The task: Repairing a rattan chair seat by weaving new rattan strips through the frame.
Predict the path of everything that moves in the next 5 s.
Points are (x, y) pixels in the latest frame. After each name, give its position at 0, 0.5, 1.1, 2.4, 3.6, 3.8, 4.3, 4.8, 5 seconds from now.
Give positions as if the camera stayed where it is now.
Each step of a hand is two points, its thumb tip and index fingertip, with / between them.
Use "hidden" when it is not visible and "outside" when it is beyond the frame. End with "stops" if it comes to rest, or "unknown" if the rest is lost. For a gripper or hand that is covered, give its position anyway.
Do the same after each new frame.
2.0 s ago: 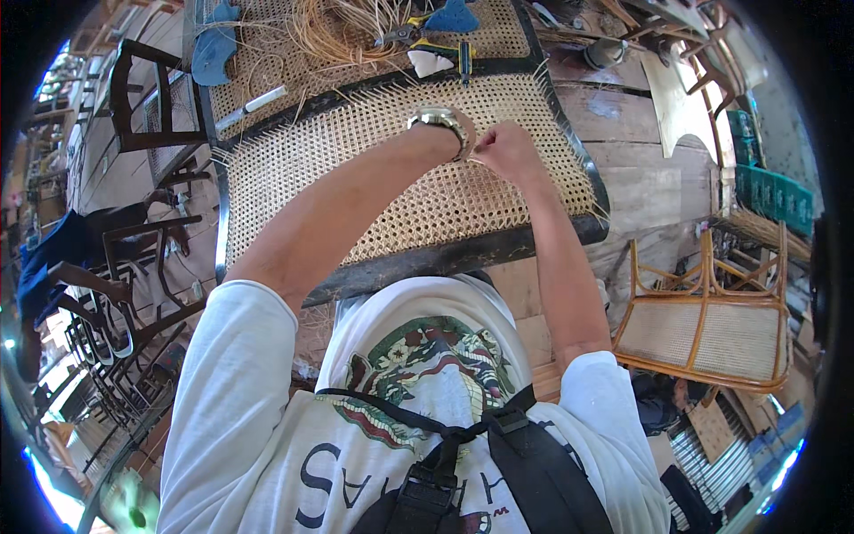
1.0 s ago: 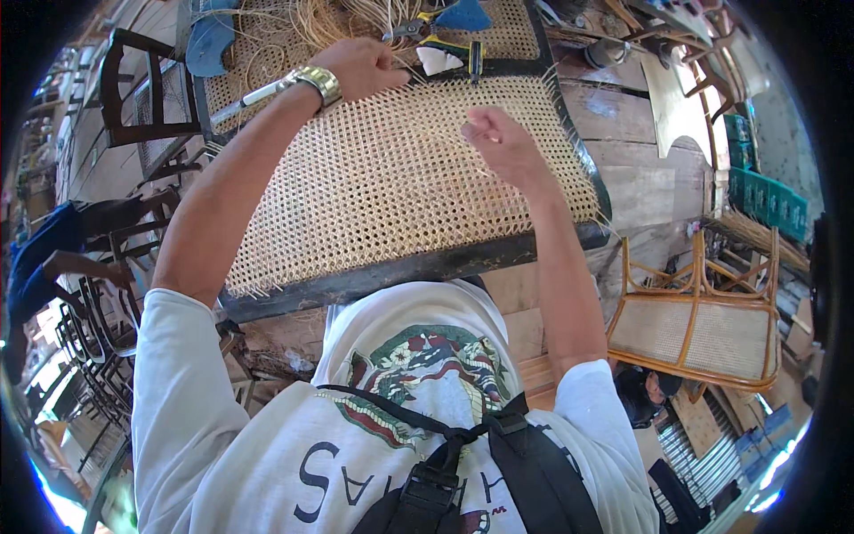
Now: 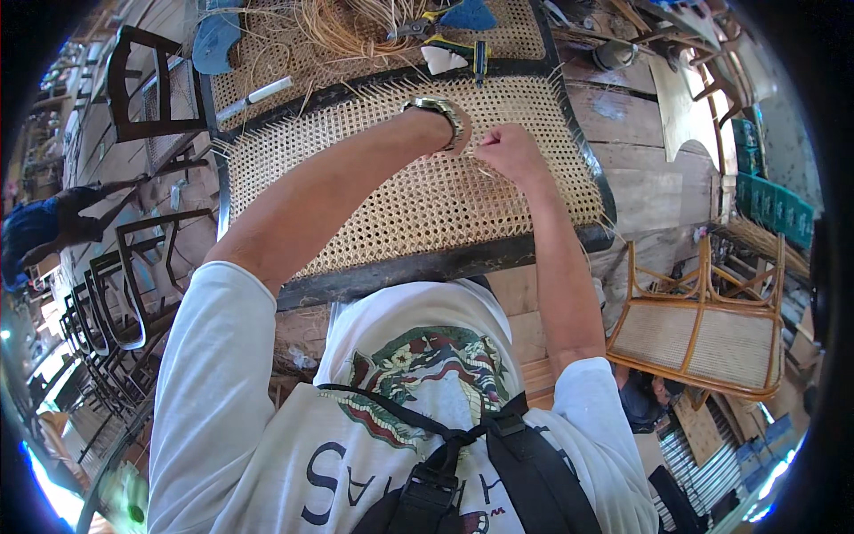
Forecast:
small metal weaving tool: hidden hidden hidden (454, 137) (427, 100) (366, 79) (296, 50) (315, 33) (302, 33)
small white rag: (443, 59) (443, 59) (443, 59) (443, 59) (443, 59) (443, 59) (433, 52) (432, 144) (435, 139)
thin rattan strip: (480, 166) hidden hidden (501, 173) (492, 171) (483, 171) hidden hidden hidden
left hand: (440, 147)/(432, 151) (486, 161)/(471, 153) (471, 153)/(451, 140) (444, 141)/(428, 140) (425, 120)/(406, 116) (372, 101)/(342, 96) (304, 66)/(283, 69) (329, 46)/(301, 49) (318, 43)/(293, 46)
right hand: (480, 152)/(489, 153) (487, 150)/(497, 154) (488, 151)/(498, 153) (510, 156)/(521, 178) (494, 176)/(495, 170) (486, 176)/(491, 170) (435, 67)/(438, 51) (440, 139)/(428, 134) (439, 137)/(435, 133)

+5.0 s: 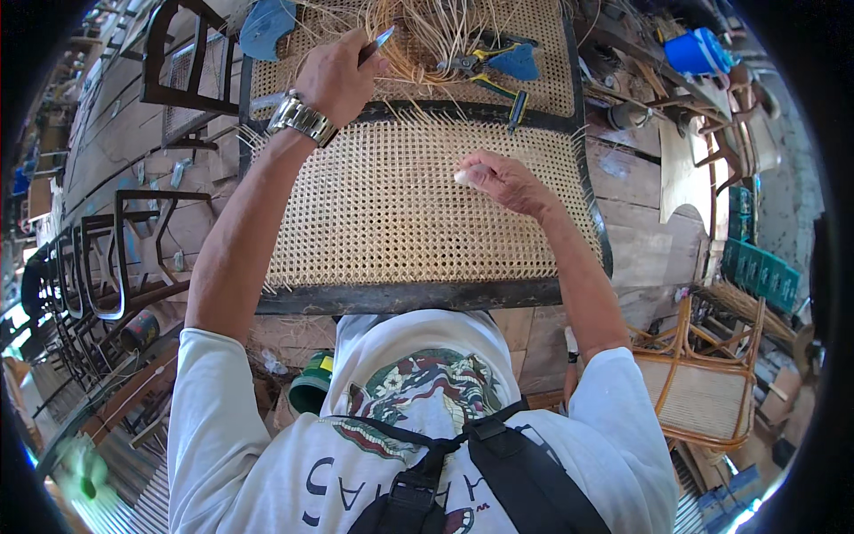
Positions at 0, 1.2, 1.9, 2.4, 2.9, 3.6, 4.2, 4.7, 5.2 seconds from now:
small metal weaving tool: (376, 44) hidden hidden hidden (446, 156) (381, 258) (377, 249) (350, 244) (350, 93)
small white rag: (466, 176) (563, 19) (463, 154) (493, 95) (429, 245) (418, 133) (449, 136) (429, 130) (444, 116)
left hand: (389, 59)/(363, 54) (463, 118)/(457, 120) (439, 79)/(439, 70) (440, 106)/(438, 105) (440, 160)/(436, 153) (376, 260)/(374, 250) (372, 254)/(371, 246) (354, 245)/(347, 242) (362, 101)/(350, 103)
right hand: (470, 175)/(465, 171) outside (459, 150)/(459, 146) (498, 80)/(500, 80) (425, 258)/(430, 233) (420, 136)/(428, 140) (447, 126)/(455, 131) (422, 119)/(433, 117) (464, 182)/(462, 176)

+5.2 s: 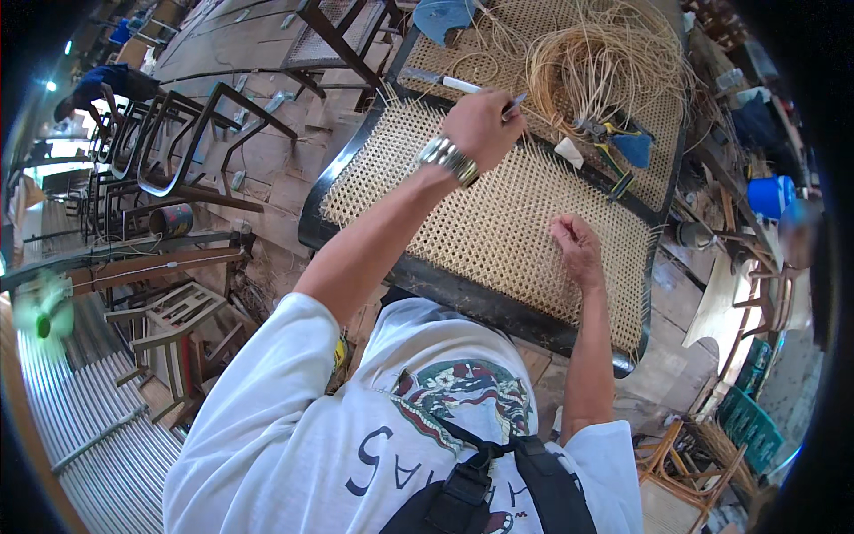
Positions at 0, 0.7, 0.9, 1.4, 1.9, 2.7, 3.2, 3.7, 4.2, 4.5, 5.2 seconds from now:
small metal weaving tool: (512, 105) (535, 169) (540, 186) (550, 224) hidden hidden hidden hidden hidden (562, 235) (557, 226)
thin rattan strip: hidden hidden hidden hidden (587, 247) (575, 247) (573, 244) (570, 248) (570, 245) (569, 242) (562, 234)
left hand: (521, 116)/(507, 113) (576, 275)/(576, 265) (579, 289)/(577, 283) (539, 228)/(541, 228) (563, 298)/(569, 294) (567, 226)/(561, 224) (560, 228)/(549, 222) (555, 229)/(549, 230) (559, 232)/(549, 221) (564, 232)/(538, 224) (555, 222)/(540, 214)
right hand: (556, 226)/(555, 221) (669, 236)/(669, 232) (584, 159)/(583, 154) (604, 231)/(601, 227) (597, 239)/(595, 238) (580, 246)/(581, 247) (580, 246)/(582, 245) (578, 252)/(579, 250) (576, 248)/(580, 248) (575, 242)/(577, 246) (573, 233)/(580, 239)

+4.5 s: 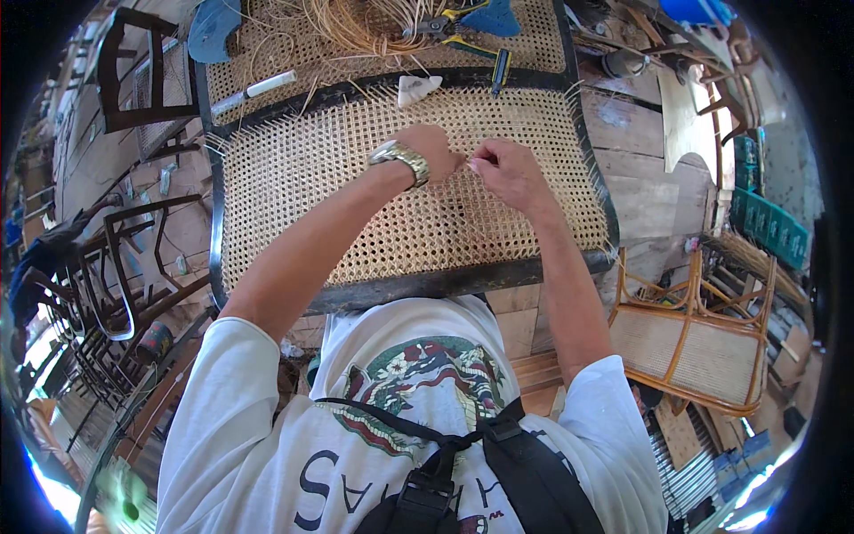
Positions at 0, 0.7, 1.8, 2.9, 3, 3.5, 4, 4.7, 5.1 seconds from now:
small metal weaving tool: (462, 159) (450, 155) (461, 154) hidden hidden (445, 151) (450, 149) (432, 121) (441, 133)
thin rattan strip: (471, 164) (462, 157) (467, 155) (457, 152) (462, 154) (455, 151) (463, 150) (479, 169) (482, 168)
left hand: (462, 155)/(430, 162) (444, 153)/(425, 153) (462, 151)/(431, 156) (431, 145)/(416, 142) (434, 142)/(422, 139) (440, 151)/(420, 157) (452, 150)/(419, 160) (432, 136)/(416, 127) (439, 147)/(420, 136)
right hand: (478, 162)/(483, 163) (473, 150)/(486, 150) (473, 162)/(475, 157) (471, 146)/(479, 150) (473, 148)/(480, 152) (461, 148)/(468, 148) (457, 155)/(463, 154) (484, 168)/(501, 187) (482, 154)/(491, 171)

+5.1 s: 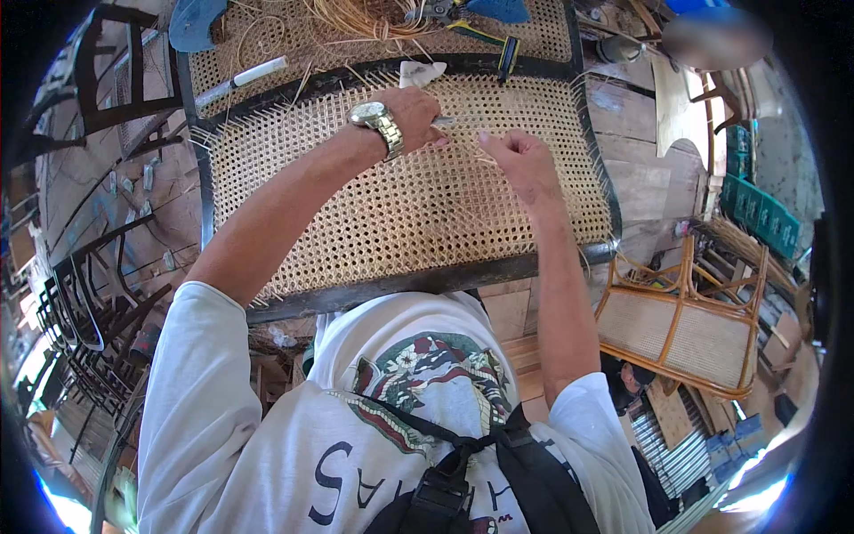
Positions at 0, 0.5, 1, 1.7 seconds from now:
small metal weaving tool: (442, 121) (400, 90) (342, 63) (512, 239)
thin rattan strip: (486, 159) (483, 160) (501, 173) (570, 255)
left hand: (439, 136)/(419, 124) (411, 108)/(377, 101) (358, 76)/(327, 71) (516, 268)/(514, 209)
right hand: (485, 145)/(495, 162) (480, 163)/(490, 164) (502, 177)/(507, 169) (595, 275)/(580, 275)

